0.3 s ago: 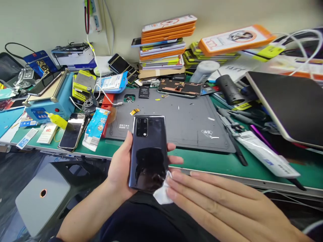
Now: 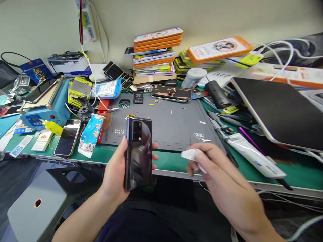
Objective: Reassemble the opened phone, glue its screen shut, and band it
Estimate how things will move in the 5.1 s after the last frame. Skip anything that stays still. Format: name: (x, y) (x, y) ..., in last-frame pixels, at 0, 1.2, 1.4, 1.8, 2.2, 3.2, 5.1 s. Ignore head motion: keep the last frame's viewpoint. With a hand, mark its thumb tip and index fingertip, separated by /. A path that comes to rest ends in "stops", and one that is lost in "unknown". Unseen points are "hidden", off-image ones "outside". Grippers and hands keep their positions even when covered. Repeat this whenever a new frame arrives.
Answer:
black foldable phone: (139, 153) (177, 148) (177, 147) (178, 144) (187, 151) (158, 152) (159, 147)
white cleaning wipe: (192, 156) hidden hidden hidden hidden (187, 139) hidden
left hand: (126, 134)/(153, 140) (177, 143)/(168, 135) (177, 144)/(168, 133) (182, 139)/(168, 131) (198, 140)/(169, 140) (161, 147)/(150, 143) (160, 152)/(165, 158)
right hand: (196, 157)/(185, 157) (196, 140)/(171, 136) (197, 140)/(174, 137) (199, 135)/(168, 136) (197, 147)/(171, 140) (186, 139)/(185, 129) unknown

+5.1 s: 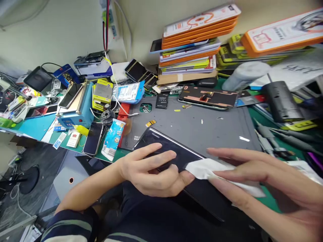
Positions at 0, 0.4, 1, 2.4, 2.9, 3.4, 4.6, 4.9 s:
black foldable phone: (182, 168) (212, 229) (143, 153) (131, 216) (139, 222) (168, 238) outside outside
white cleaning wipe: hidden (173, 168) (221, 177) (271, 136) stops
white desk drawer: hidden hidden hidden (218, 202) (261, 236) outside stops
left hand: (181, 173)/(187, 181) (182, 203)/(186, 215) (143, 148)/(136, 137) (129, 207)/(132, 201) (142, 214)/(140, 201) (183, 235)/(172, 219) outside outside/(187, 241)

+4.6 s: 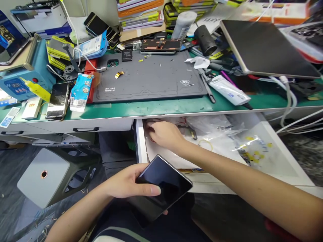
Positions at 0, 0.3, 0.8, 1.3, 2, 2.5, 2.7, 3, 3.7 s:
black foldable phone: (159, 190) (156, 194) (154, 187) (133, 160) (156, 145) (151, 148) (170, 166) (158, 157) (143, 142)
yellow rubber band: hidden (161, 146) (168, 154) (137, 138) (158, 141) (161, 152) (170, 137) (160, 139) (145, 145)
left hand: (161, 193)/(166, 183) (161, 198)/(160, 156) (163, 189)/(157, 161) (133, 149)/(135, 141) (132, 158)/(149, 141) (145, 169)/(129, 128) (148, 176)/(172, 157) (140, 165)/(167, 154) (122, 151)/(140, 131)
right hand: (144, 135)/(147, 128) (162, 141)/(166, 150) (174, 153)/(179, 163) (212, 140)/(222, 164) (172, 164)/(175, 180) (220, 121)/(223, 150) (181, 106)/(196, 129) (189, 122)/(160, 130) (158, 136)/(155, 142)

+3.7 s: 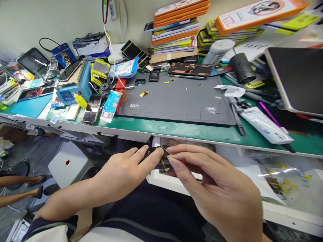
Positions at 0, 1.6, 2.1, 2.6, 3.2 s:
black foldable phone: (160, 160) (156, 201) (139, 188) (131, 184) (157, 199)
yellow rubber band: (163, 163) (128, 196) (131, 211) (123, 210) (128, 206)
left hand: (142, 162)/(159, 150) (125, 159)/(141, 180) (135, 163)/(143, 174) (128, 159)/(140, 176) (160, 204)/(169, 165)
right hand: (174, 159)/(170, 163) (169, 184)/(160, 184) (157, 156)/(159, 151) (157, 154)/(160, 153) (162, 159)/(166, 168)

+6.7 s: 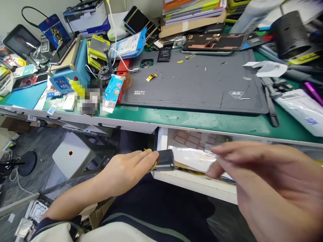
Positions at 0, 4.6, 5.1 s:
black foldable phone: (159, 161) hidden (175, 139)
yellow rubber band: (154, 162) hidden (203, 130)
right hand: (225, 162)/(231, 165) (280, 171)/(230, 173) (234, 172)/(245, 186)

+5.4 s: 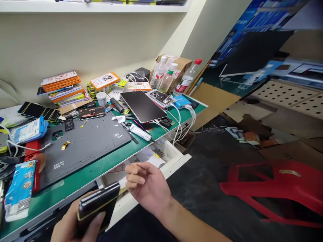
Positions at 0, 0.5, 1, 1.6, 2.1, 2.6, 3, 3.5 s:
black foldable phone: (102, 203) (110, 187) (109, 182) (98, 203) (99, 186) (100, 170) stops
yellow rubber band: hidden hidden hidden (79, 235) (83, 185) (86, 149) (88, 149) (92, 145)
yellow rubber band: (101, 205) (108, 186) (106, 179) (111, 182) (110, 185) (110, 188) (111, 190) (110, 192)
right hand: (134, 162)/(125, 165) (114, 192)/(111, 174) (111, 174)/(103, 177) (103, 179)/(105, 172) unknown

